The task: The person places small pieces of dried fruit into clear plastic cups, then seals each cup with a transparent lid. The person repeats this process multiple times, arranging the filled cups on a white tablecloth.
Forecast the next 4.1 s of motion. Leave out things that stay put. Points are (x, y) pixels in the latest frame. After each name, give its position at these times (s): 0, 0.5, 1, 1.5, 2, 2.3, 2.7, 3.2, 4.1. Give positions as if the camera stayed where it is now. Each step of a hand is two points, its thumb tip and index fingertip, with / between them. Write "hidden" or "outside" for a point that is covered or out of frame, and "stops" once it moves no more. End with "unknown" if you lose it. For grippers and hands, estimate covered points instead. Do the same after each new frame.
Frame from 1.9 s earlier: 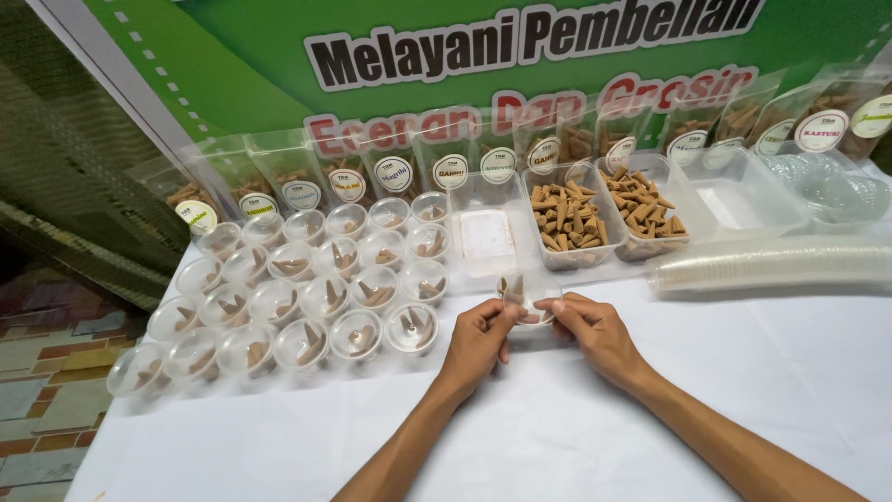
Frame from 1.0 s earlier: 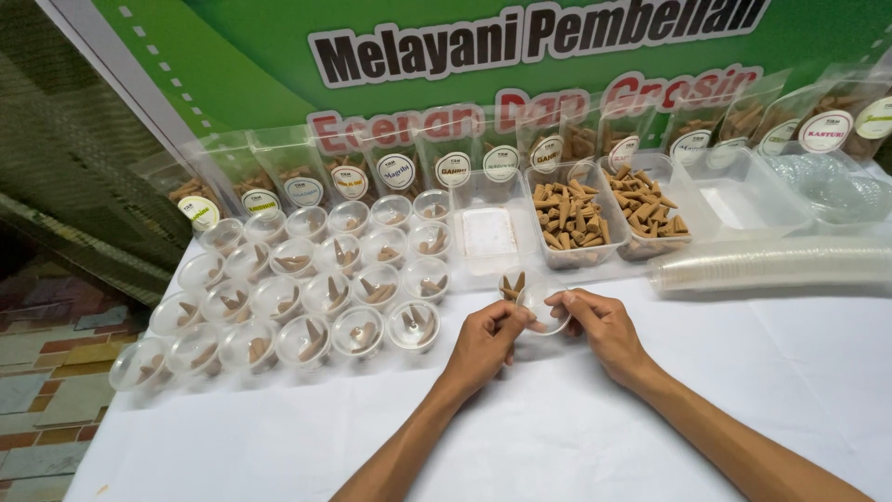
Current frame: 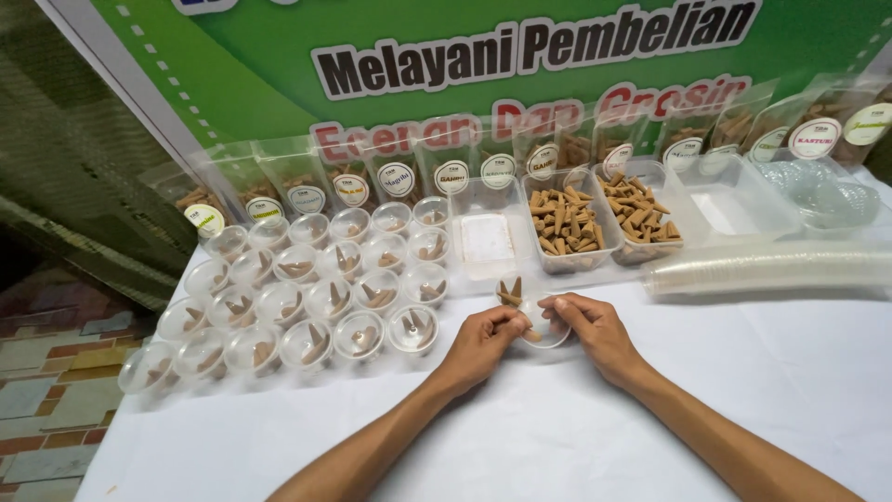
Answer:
round transparent lid: (544, 322) (567, 295) (576, 285) (550, 294) (518, 311) (513, 312) (511, 309) (513, 306) (520, 299)
small clear plastic cup: (511, 293) (511, 293) (514, 300) (517, 309) (514, 317) (509, 321) (507, 318) (509, 315) (520, 304)
left hand: (524, 318)/(533, 323) (529, 330)/(508, 305) (524, 334)/(515, 300) (533, 332)/(505, 281) (536, 334)/(503, 298) (527, 335)/(500, 295) (525, 335)/(496, 293) (530, 328)/(496, 287) (516, 314)/(498, 276)
right hand: (560, 301)/(540, 303) (589, 284)/(568, 283) (601, 283)/(584, 270) (559, 293)/(549, 274) (529, 320)/(518, 299) (520, 333)/(506, 309) (519, 336)/(500, 313) (523, 327)/(515, 298) (516, 323)/(524, 280)

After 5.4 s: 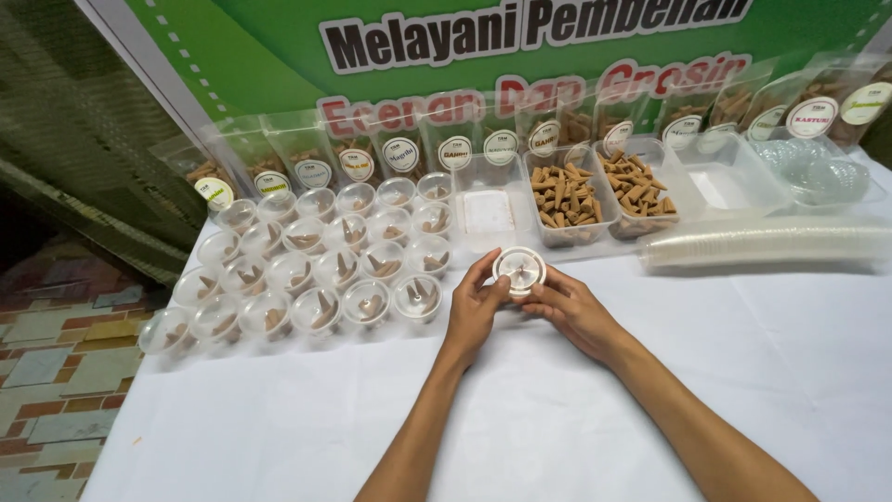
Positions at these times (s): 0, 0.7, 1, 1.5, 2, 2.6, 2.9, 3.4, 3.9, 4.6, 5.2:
round transparent lid: (519, 269) (520, 272) (519, 273) (520, 273) (517, 273) (521, 274) (521, 271) (513, 268) (492, 278) (461, 281) (474, 278)
small clear plastic cup: (519, 275) (520, 277) (519, 278) (520, 278) (517, 278) (521, 280) (521, 280) (514, 275) (492, 284) (462, 286) (473, 284)
left hand: (506, 275)/(498, 249) (511, 283)/(499, 255) (507, 279)/(499, 254) (514, 284)/(499, 255) (496, 270)/(494, 252) (517, 284)/(502, 254) (504, 274)/(495, 251) (519, 281)/(489, 256) (501, 311)/(479, 281) (505, 341)/(471, 295) (526, 343)/(511, 293)
right hand: (524, 283)/(518, 258) (522, 288)/(519, 256) (533, 281)/(521, 259) (521, 292)/(519, 257) (529, 287)/(526, 260) (537, 275)/(522, 258) (536, 280)/(527, 260) (521, 290)/(532, 252) (506, 299)/(508, 273) (490, 310)/(480, 277) (513, 303)/(505, 278)

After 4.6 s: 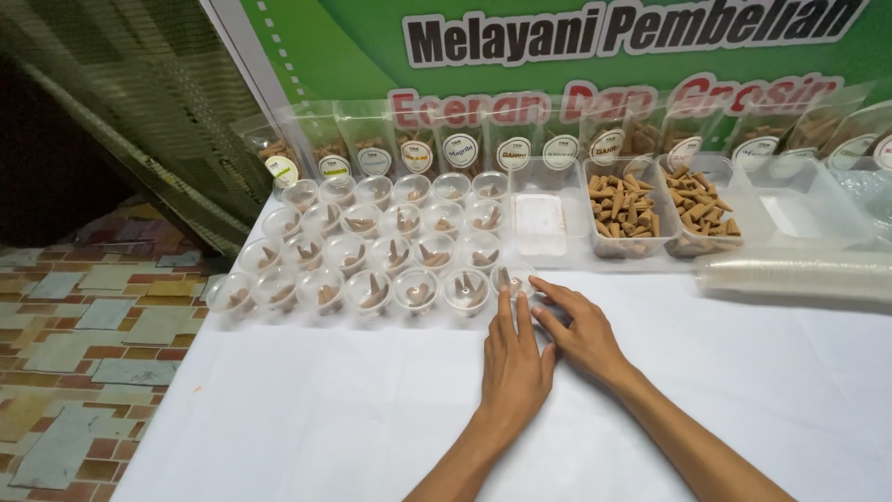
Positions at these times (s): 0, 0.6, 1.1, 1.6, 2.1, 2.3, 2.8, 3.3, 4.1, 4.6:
empty rectangular plastic tub: (797, 206) (797, 206) (797, 206) (803, 194) (808, 198) (810, 198) (752, 148) (558, 175) (555, 197) (559, 210)
left hand: (550, 344)/(521, 295) (572, 349)/(564, 296) (704, 292)/(713, 267) (796, 243)/(793, 235) (792, 246)/(792, 231) (795, 247)/(793, 224) (716, 222)/(693, 173) (536, 227)/(536, 212) (537, 242)/(527, 227) (618, 231)/(620, 206)
right hand: (538, 311)/(531, 278) (562, 308)/(555, 281) (747, 275)/(744, 261) (794, 248)/(782, 235) (792, 241)/(783, 233) (802, 235)/(794, 228) (733, 208)/(721, 197) (555, 229)/(537, 221) (546, 239)/(539, 234) (631, 224)/(624, 216)

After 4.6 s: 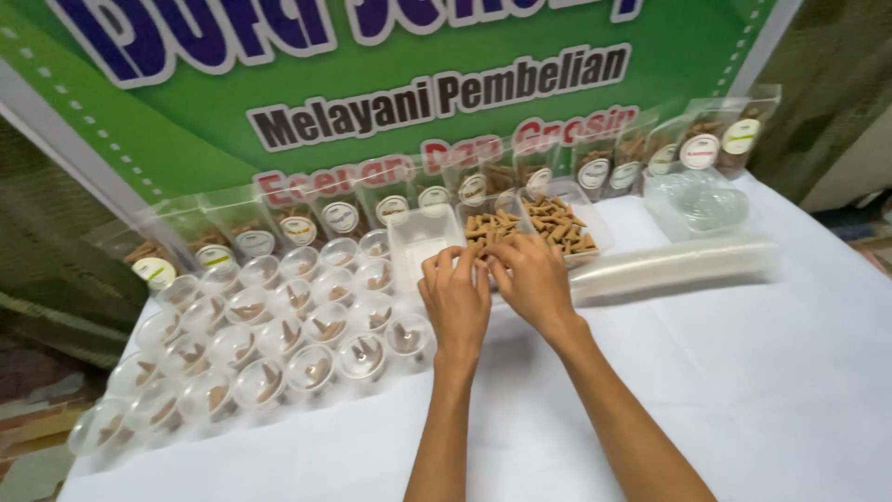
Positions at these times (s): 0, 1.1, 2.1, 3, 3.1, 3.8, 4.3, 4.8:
plastic tub of clear lids: (700, 205) (699, 199) (418, 235) (424, 255) stops
long stack of clear cups: (672, 268) (672, 268) (672, 268) (672, 268) (672, 268) (664, 271) (659, 275) (630, 276)
left hand: (483, 270)/(479, 248) (687, 228)/(689, 227) (398, 277)/(403, 272) (403, 296)/(406, 288) (403, 296)/(405, 288) (575, 308)/(567, 280) (593, 307)/(584, 269) (558, 316)/(555, 284)
right hand: (494, 261)/(487, 254) (722, 231)/(726, 221) (454, 266)/(449, 258) (461, 286)/(451, 284) (461, 287)/(451, 284) (599, 282)/(595, 266) (749, 261)/(784, 254) (732, 257)/(739, 252)

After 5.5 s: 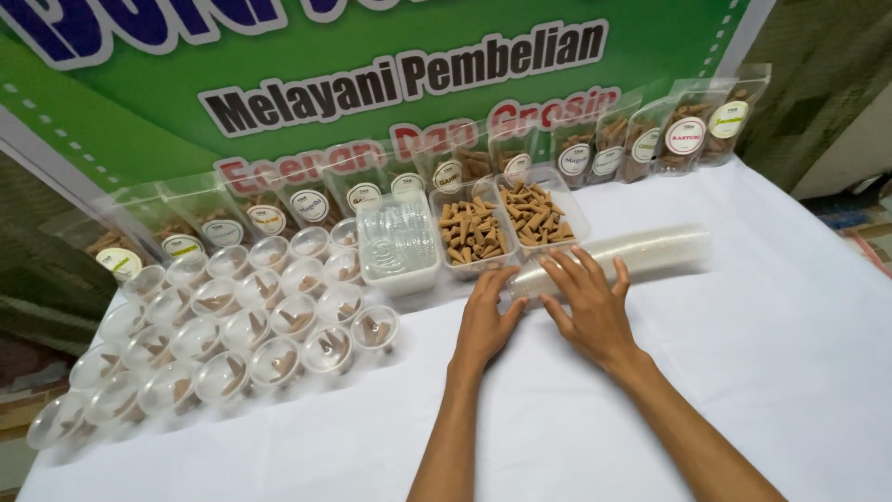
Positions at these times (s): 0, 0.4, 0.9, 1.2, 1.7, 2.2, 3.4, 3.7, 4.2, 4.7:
small clear plastic cup: hidden hidden (490, 299) (460, 300) stops
small brown cone piece: hidden hidden hidden hidden hidden (481, 225) (452, 299) stops
left hand: (526, 301)/(519, 268) (524, 299)/(517, 266) (493, 310)/(484, 275) (465, 316)/(446, 283) (474, 322)/(455, 297) (474, 320)/(443, 280) stops
right hand: (542, 296)/(541, 261) (529, 310)/(531, 268) (531, 307)/(536, 266) (526, 285)/(532, 250) (472, 235)/(473, 218) (481, 229)/(478, 224) (462, 292)/(454, 289) (503, 249)/(497, 242) (468, 244)/(480, 243) (469, 244)/(483, 239)

